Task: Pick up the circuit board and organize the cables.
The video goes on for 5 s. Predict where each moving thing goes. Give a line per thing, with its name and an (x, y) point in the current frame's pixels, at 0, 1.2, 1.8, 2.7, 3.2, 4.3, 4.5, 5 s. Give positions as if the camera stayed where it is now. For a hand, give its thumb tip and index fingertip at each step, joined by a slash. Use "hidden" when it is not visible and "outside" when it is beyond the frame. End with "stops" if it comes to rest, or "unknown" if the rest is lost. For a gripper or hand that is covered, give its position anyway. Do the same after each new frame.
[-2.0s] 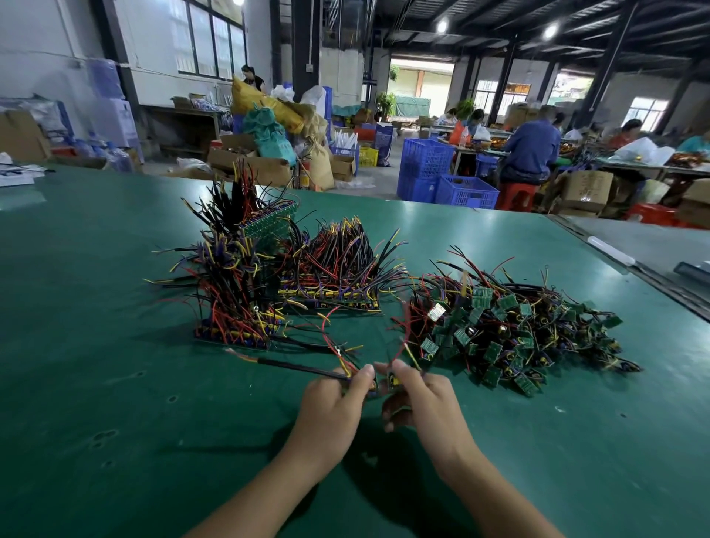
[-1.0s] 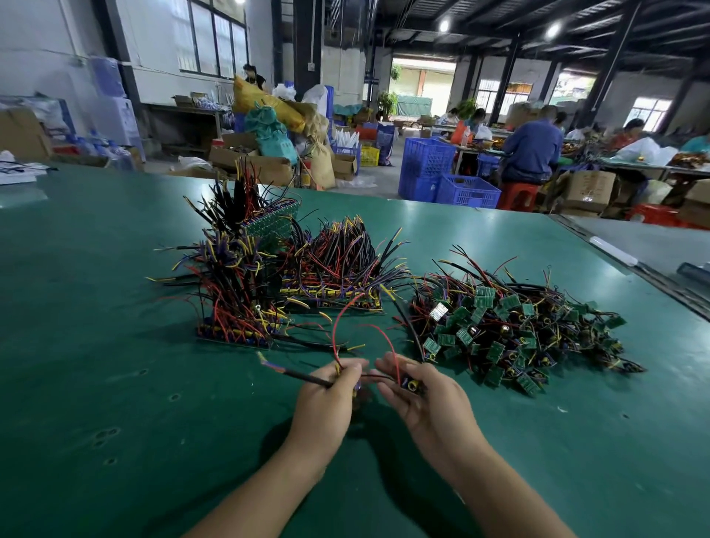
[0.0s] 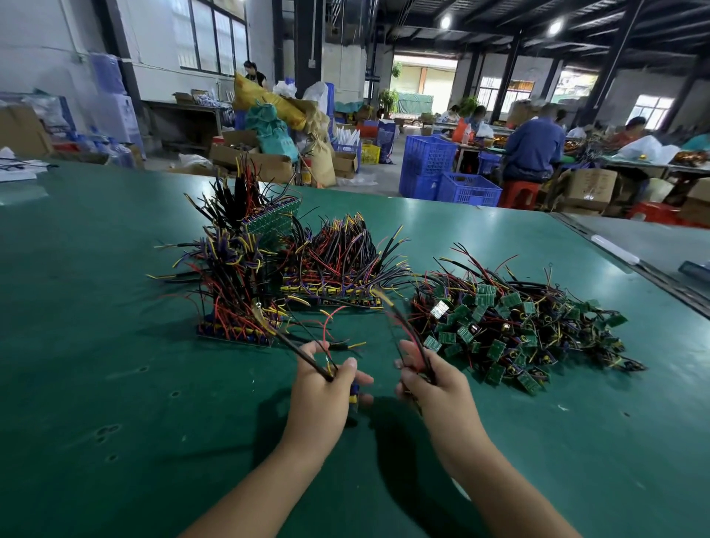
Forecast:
bunch of small wired circuit boards: (383, 388) (359, 392) (349, 413) (338, 401) (368, 385) (403, 351) (453, 302) (521, 293)
left hand: (350, 358)/(338, 347) (340, 334)/(367, 357) (309, 317)/(316, 371) (273, 308)/(295, 340) (370, 367)/(362, 329) (361, 348)/(354, 342) (364, 352)/(361, 371) (358, 347)/(339, 385)
right hand: (402, 371)/(397, 347) (338, 402)/(335, 378) (346, 372)/(326, 391) (330, 414)/(339, 389) (370, 377)/(361, 394) (405, 343)/(395, 341) (453, 293)/(451, 288) (520, 282)/(521, 284)

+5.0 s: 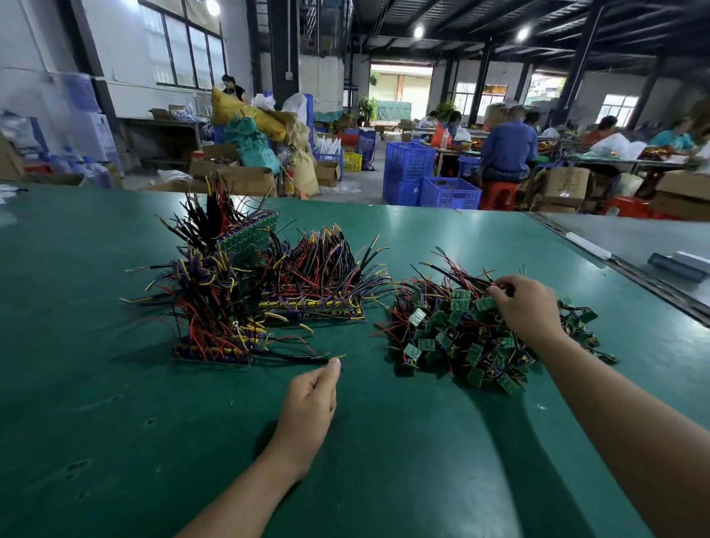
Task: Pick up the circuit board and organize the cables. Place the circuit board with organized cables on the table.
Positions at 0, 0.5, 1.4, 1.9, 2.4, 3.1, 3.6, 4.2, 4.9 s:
circuit board panel with colored cables: (216, 323) (216, 323) (216, 323) (217, 332) (274, 378) (341, 371) (372, 377) (357, 390) (354, 421)
left hand: (335, 361)/(316, 401) (334, 357)/(322, 407) (202, 343)/(191, 341) (231, 287)/(207, 303) (293, 311)/(287, 304) (309, 295)/(308, 300) (243, 286)/(298, 288) (326, 336)/(368, 345) (322, 339)/(347, 355)
right hand: (494, 284)/(496, 286) (482, 278)/(485, 271) (365, 373)/(359, 374) (363, 365)/(342, 375) (414, 339)/(347, 352) (380, 343)/(335, 344) (411, 341)/(357, 357) (368, 360)/(304, 380) (347, 370)/(288, 403)

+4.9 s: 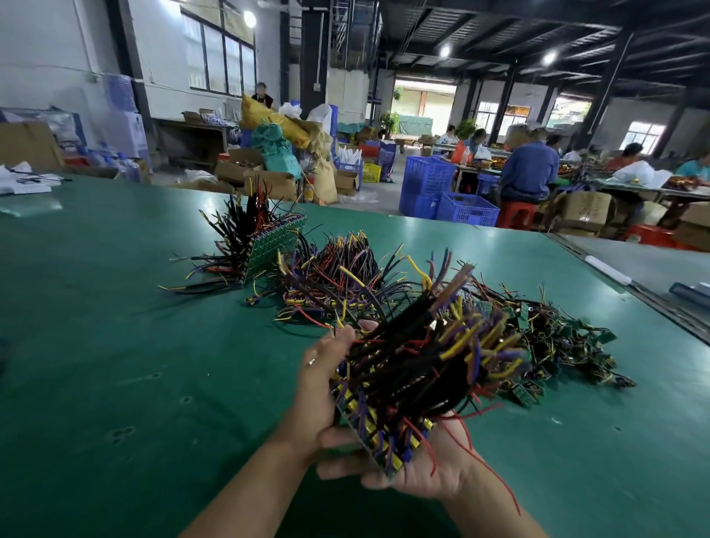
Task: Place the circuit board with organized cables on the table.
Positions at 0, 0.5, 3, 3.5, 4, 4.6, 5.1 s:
circuit board panel with colored cables: (386, 408) (366, 372) (348, 392) (380, 380) (411, 369) (422, 363) (420, 366)
half circuit board panel with cables: hidden hidden hidden hidden (314, 365) (292, 346) (290, 328)
left hand: (357, 334)/(377, 351) (335, 325)/(333, 333) unknown
right hand: (378, 364)/(319, 392) (394, 368)/(348, 369) (393, 372)/(373, 369) unknown

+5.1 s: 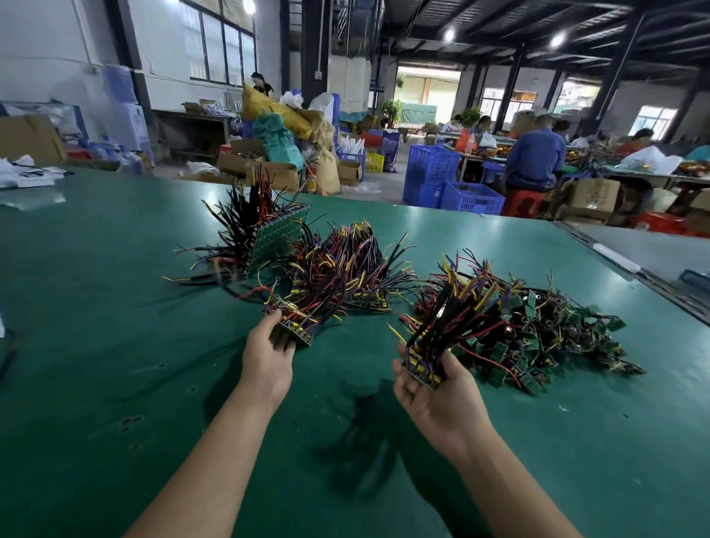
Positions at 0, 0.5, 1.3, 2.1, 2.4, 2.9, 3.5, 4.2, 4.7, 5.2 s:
circuit board panel with colored cables: (427, 355) (421, 357) (414, 360) (403, 359) (403, 360) (387, 360) (394, 388) (392, 388) (390, 389) (417, 384)
half circuit board panel with cables: (296, 317) (290, 313) (265, 312) (253, 322) stops
left hand: (280, 313)/(287, 307) (288, 318)/(300, 344) (309, 337)/(284, 317) (370, 375)/(370, 366) (390, 360)/(391, 366) (354, 353)/(363, 361) (389, 349)/(369, 398) (372, 350)/(388, 385) (366, 356)/(393, 403) (349, 344)/(377, 370)
right hand: (434, 347)/(407, 345) (426, 347)/(403, 346) (418, 353)/(388, 352) (411, 351)/(373, 351) (412, 347)/(374, 351) (411, 356)/(393, 342) (406, 369)/(391, 371) (401, 381)/(380, 387) (396, 383)/(383, 396) (410, 349)/(391, 372)

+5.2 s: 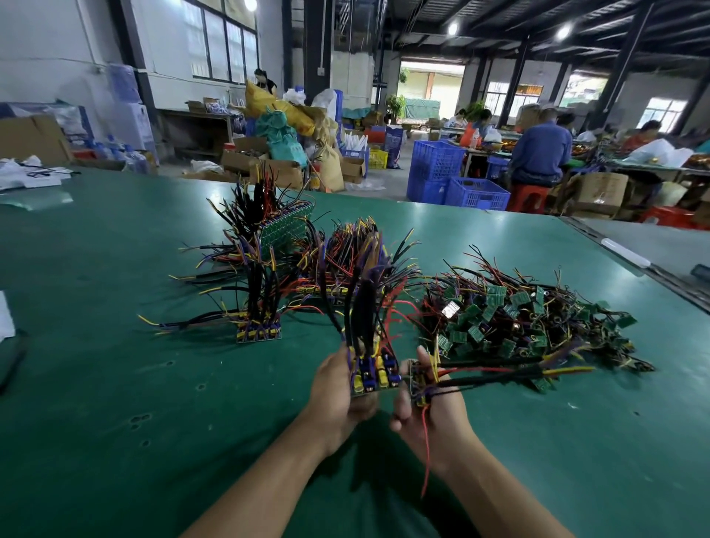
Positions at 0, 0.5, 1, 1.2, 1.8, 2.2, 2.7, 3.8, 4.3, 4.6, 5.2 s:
circuit board panel with colored cables: (424, 382) (431, 382) (433, 380) (430, 379) (423, 379) (416, 387) (393, 354) (395, 375) (386, 369) (389, 373) (394, 374)
narrow circuit board section with cables: (373, 364) (350, 350) (327, 361) stops
left hand: (354, 342)/(383, 367) (333, 333)/(321, 370) (302, 343)/(286, 341) (300, 354)/(282, 338) (379, 361)/(381, 352) (405, 388)/(414, 345) (388, 368)/(383, 341) (386, 361)/(389, 366) (383, 351)/(367, 368) (389, 358)/(370, 370) (383, 357)/(383, 365)
right hand: (416, 346)/(397, 370) (426, 344)/(413, 364) (427, 344)/(412, 358) (424, 348)/(412, 359) (420, 343)/(388, 345) (400, 356)/(379, 355) (407, 368)/(394, 354) (411, 360)/(418, 387) (403, 367)/(397, 398) (390, 352)/(379, 365) (399, 354)/(384, 372)

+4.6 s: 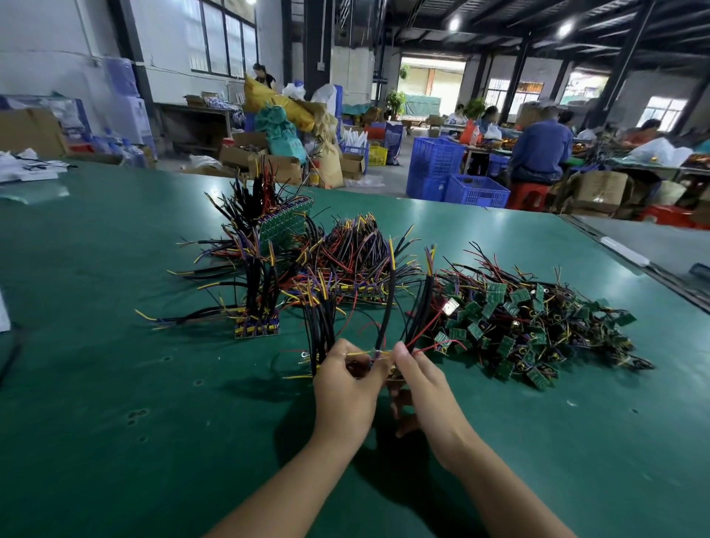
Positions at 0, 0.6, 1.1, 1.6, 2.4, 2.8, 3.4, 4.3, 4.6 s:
circuit board panel with colored cables: (388, 369) (394, 370) (391, 367) (392, 366) (392, 371) (427, 351) (440, 357) (410, 360) (404, 361)
small single circuit board with cables: hidden hidden hidden hidden hidden (381, 381) (385, 399) stops
left hand: (389, 354)/(369, 366) (383, 353)/(382, 361) (380, 348)/(374, 369) (382, 351)/(382, 383) (381, 349)/(385, 385) (386, 352)/(378, 388) (391, 386)/(390, 350) (394, 349)/(389, 368) (392, 351)/(388, 366)
right hand: (390, 348)/(378, 361) (399, 350)/(384, 368) (397, 355)/(393, 379) (396, 352)/(393, 383) (396, 356)/(405, 386) (425, 337)/(417, 351) (433, 334)/(430, 346) (411, 366)/(405, 357) (412, 367)/(399, 340)

